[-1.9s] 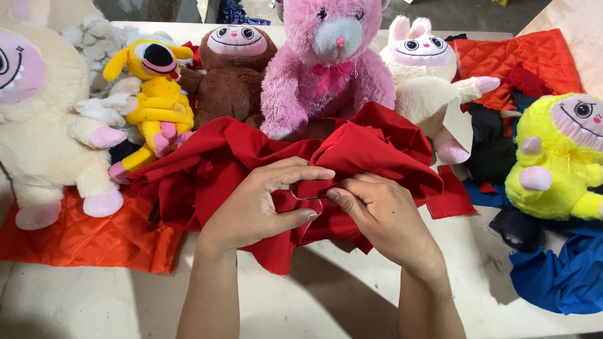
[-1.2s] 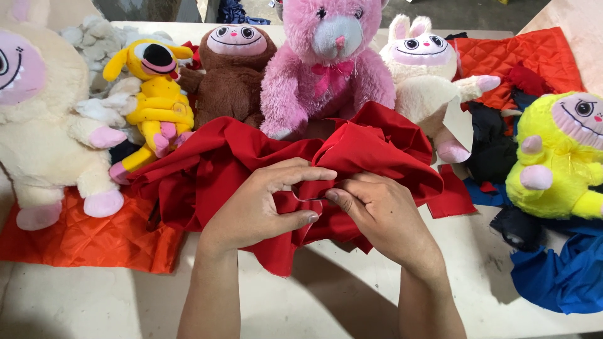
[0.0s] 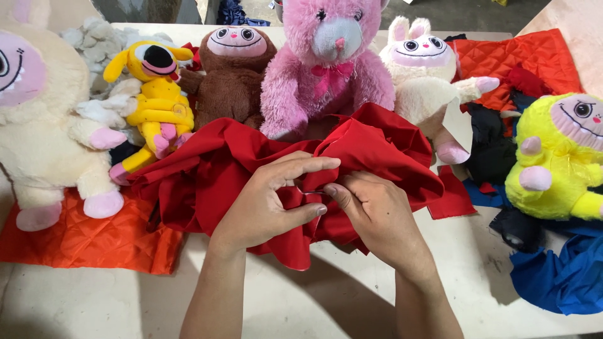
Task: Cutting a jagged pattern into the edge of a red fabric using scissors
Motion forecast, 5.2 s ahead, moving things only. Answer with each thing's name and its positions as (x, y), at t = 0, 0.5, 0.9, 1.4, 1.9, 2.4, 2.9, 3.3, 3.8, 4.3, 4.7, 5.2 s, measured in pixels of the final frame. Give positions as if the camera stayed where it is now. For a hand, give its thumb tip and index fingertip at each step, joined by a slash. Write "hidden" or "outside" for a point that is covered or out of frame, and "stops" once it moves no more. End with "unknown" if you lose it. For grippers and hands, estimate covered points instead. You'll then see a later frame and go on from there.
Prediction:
large red fabric: (270, 172) (272, 173) (272, 170) (268, 173) (283, 183) stops
small red fabric cutout: (294, 235) (300, 236) (305, 238) (330, 223) (338, 201) (331, 162) (324, 167) (313, 192) (310, 176) (321, 180) (326, 181) (325, 184)
small black thread snips: (318, 192) (320, 194) (317, 197) (370, 185) (389, 182) (368, 152) (376, 154) (358, 186) (375, 154) (375, 170) (367, 166) (371, 170)
left hand: (326, 209)/(338, 166) (331, 209)/(343, 165) (334, 211)/(340, 152) (348, 193)/(338, 146) (304, 154)/(278, 136) (331, 174)/(329, 163) (318, 176)/(324, 174) (340, 213)/(338, 182) (306, 158)/(298, 135) (309, 166)/(295, 142) (313, 168)/(300, 141) (315, 171)/(304, 143)
right hand: (329, 187)/(345, 209) (330, 189)/(353, 211) (330, 190)/(343, 210) (350, 197)/(351, 199) (359, 194)/(365, 188) (337, 165)/(343, 156) (350, 161)/(357, 158) (330, 198)/(336, 197) (394, 146)/(361, 148) (385, 172)/(366, 158) (377, 169)/(367, 162) (382, 171)/(376, 165)

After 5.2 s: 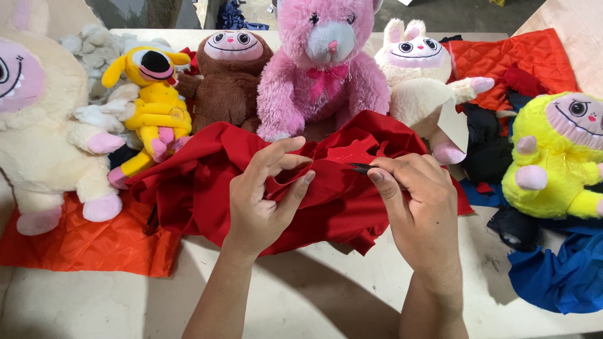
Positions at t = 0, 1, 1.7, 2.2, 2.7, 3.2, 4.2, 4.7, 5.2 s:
small red fabric cutout: (318, 184) (320, 186) (323, 191) (325, 188) (326, 190) (327, 191) (336, 209) stops
small black thread snips: (365, 169) (361, 169) (355, 172) (370, 167) (357, 172) (368, 167) (346, 182) stops
left hand: (309, 172)/(298, 144) (315, 176)/(303, 146) (326, 184)/(316, 153) (315, 174)/(301, 144) (317, 180)/(303, 149) (317, 180)/(303, 151) (336, 191)/(333, 150) stops
right hand: (375, 171)/(370, 165) (377, 171)/(364, 169) (367, 175)/(361, 169) (379, 170)/(369, 163) (366, 174)/(362, 170) (378, 171)/(370, 163) (356, 185)/(349, 182) (356, 184)/(348, 182) (359, 180)/(354, 188)

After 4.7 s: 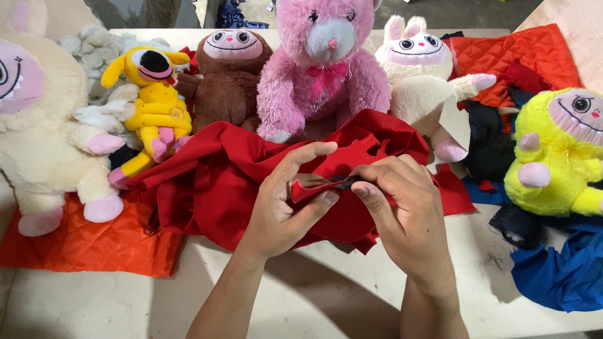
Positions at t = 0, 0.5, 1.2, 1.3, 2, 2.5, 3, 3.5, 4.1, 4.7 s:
large red fabric: (278, 182) (278, 182) (278, 182) (278, 182) (278, 182) (278, 182) (281, 186) (262, 202) (299, 181) (284, 183)
small red fabric cutout: (334, 209) (335, 209) (334, 201) (349, 192) (445, 193) (450, 196) stops
small black thread snips: (346, 182) (350, 182) (375, 178) (388, 172) (473, 186) (491, 179) (402, 241) (393, 191) (494, 115) (441, 161)
left hand: (335, 191)/(331, 149) (336, 191)/(332, 149) (329, 177)/(324, 186) (328, 176)/(316, 186) (312, 172)/(304, 187) (321, 196)/(311, 165) (264, 165)/(297, 141) (349, 202)/(342, 158) (311, 214)/(329, 192) (234, 154)/(243, 140)
right hand: (356, 184)/(348, 182) (359, 180)/(354, 187) (346, 186)/(345, 184) (358, 182)/(361, 172) (451, 185)/(467, 198) (468, 167)/(486, 171) (380, 240)/(377, 237) (382, 189)/(368, 183) (462, 107)/(463, 95) (406, 160)/(418, 176)

